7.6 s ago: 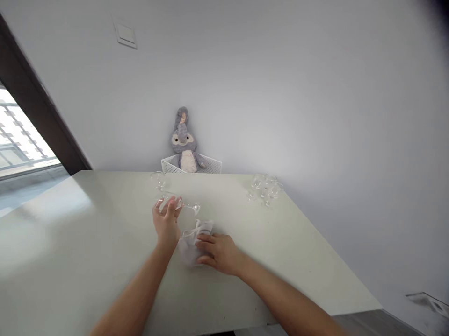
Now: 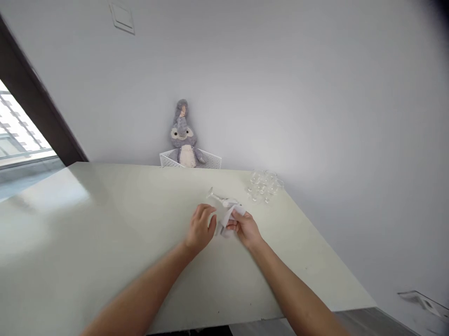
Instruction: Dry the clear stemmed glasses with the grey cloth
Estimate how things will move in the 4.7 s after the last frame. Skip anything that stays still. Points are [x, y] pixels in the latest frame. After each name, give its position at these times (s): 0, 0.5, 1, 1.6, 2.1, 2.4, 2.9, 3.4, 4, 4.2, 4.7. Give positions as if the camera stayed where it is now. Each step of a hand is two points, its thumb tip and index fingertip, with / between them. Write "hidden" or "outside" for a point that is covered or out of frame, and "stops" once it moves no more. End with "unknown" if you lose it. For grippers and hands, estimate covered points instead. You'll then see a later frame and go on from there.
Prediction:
grey cloth: [224, 213] [219, 230] [227, 230] [231, 231] [221, 231] [229, 231] [225, 226] [223, 225] [231, 219] [226, 227] [236, 207]
left hand: [215, 216]/[217, 209] [209, 207]/[211, 205] [212, 208]/[215, 205] [213, 210]/[218, 205] [211, 208]/[216, 208] [212, 209]/[216, 206] [214, 210]/[217, 204] [215, 210]/[218, 204] [214, 216]/[219, 208] [212, 216]/[217, 209] [209, 212]/[207, 209]
right hand: [233, 211]/[230, 212] [219, 225]/[217, 228] [229, 216]/[225, 214] [230, 216]/[228, 218] [221, 224]/[219, 227] [231, 215]/[225, 216] [230, 215]/[223, 219] [231, 214]/[222, 218] [230, 212]/[225, 219] [229, 218]/[224, 228] [243, 209]/[237, 208]

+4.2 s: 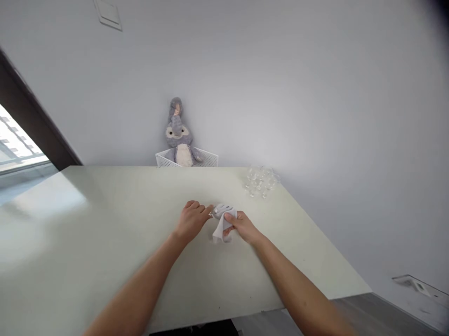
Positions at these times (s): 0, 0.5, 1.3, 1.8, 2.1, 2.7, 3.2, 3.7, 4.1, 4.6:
grey cloth: [223, 224] [233, 203] [223, 214] [225, 213] [218, 220] [224, 218] [226, 217] [239, 235] [220, 218] [202, 244]
clear stemmed glass: [216, 213] [212, 205] [220, 209] [226, 197] [211, 206] [210, 209] [218, 221] [225, 227] [207, 205] [198, 204]
left hand: [210, 214]/[214, 207] [206, 210]/[205, 207] [216, 218]/[217, 207] [214, 209]/[212, 198] [215, 208]/[209, 199] [218, 214]/[207, 202] [227, 232]/[214, 209] [230, 240]/[229, 216] [210, 210]/[200, 200] [209, 210]/[193, 197]
right hand: [226, 215]/[221, 225] [240, 205]/[235, 205] [238, 202]/[226, 203] [227, 209]/[223, 213] [221, 216]/[219, 222] [229, 207]/[223, 209] [229, 208]/[224, 214] [227, 221]/[231, 225] [232, 205]/[225, 205] [216, 225]/[218, 233]

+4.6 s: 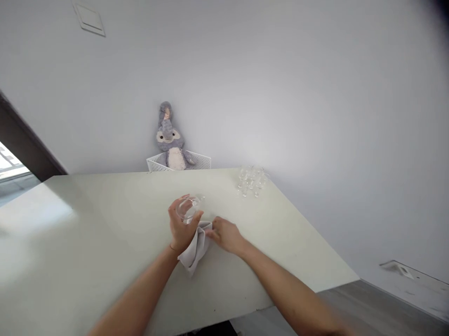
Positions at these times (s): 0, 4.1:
grey cloth: [196, 248] [213, 281]
left hand: [201, 213]/[184, 201] [220, 274]/[223, 253]
right hand: [209, 228]/[212, 235] [264, 176]/[254, 176]

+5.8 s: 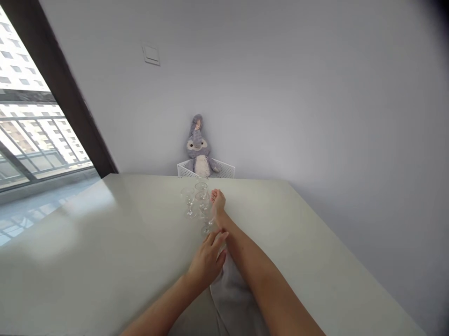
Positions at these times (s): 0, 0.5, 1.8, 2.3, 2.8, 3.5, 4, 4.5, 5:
grey cloth: [235, 299] [235, 299] [223, 285] [239, 200] [310, 217] [232, 248] [228, 255] stops
cluster of clear stemmed glasses: [199, 204] [196, 201] [186, 202] stops
left hand: [223, 250]/[229, 235] [205, 241]/[208, 225] [196, 230]/[197, 227] [198, 234]/[199, 232] [200, 235]/[200, 229] [183, 223]/[187, 227] [182, 215]/[185, 217] [197, 218]/[193, 219] [158, 203]/[164, 201]
right hand: [218, 190]/[213, 189] [210, 184]/[199, 186] [229, 312]/[222, 271] [236, 200]/[237, 193] [306, 215]/[308, 209] [227, 256]/[225, 238] unknown

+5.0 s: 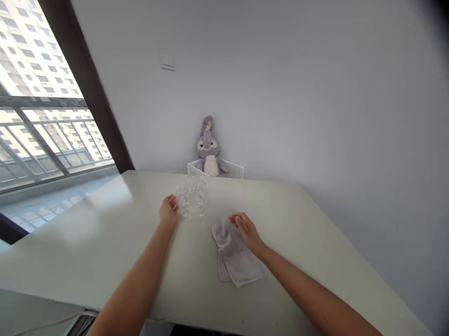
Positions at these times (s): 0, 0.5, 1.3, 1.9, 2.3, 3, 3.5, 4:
left hand: [167, 198]/[173, 196] [181, 180]/[192, 180] [183, 183]/[193, 183] [183, 186]/[194, 187] [181, 188]/[190, 187] [183, 188]/[192, 188] [169, 187]/[178, 186] [163, 220]/[171, 219]
right hand: [238, 217]/[231, 217] [209, 201]/[208, 193] [204, 201]/[203, 197] [205, 202]/[204, 199] [204, 203]/[203, 201] [205, 202]/[203, 202] [220, 205]/[217, 200] [227, 253]/[222, 243]

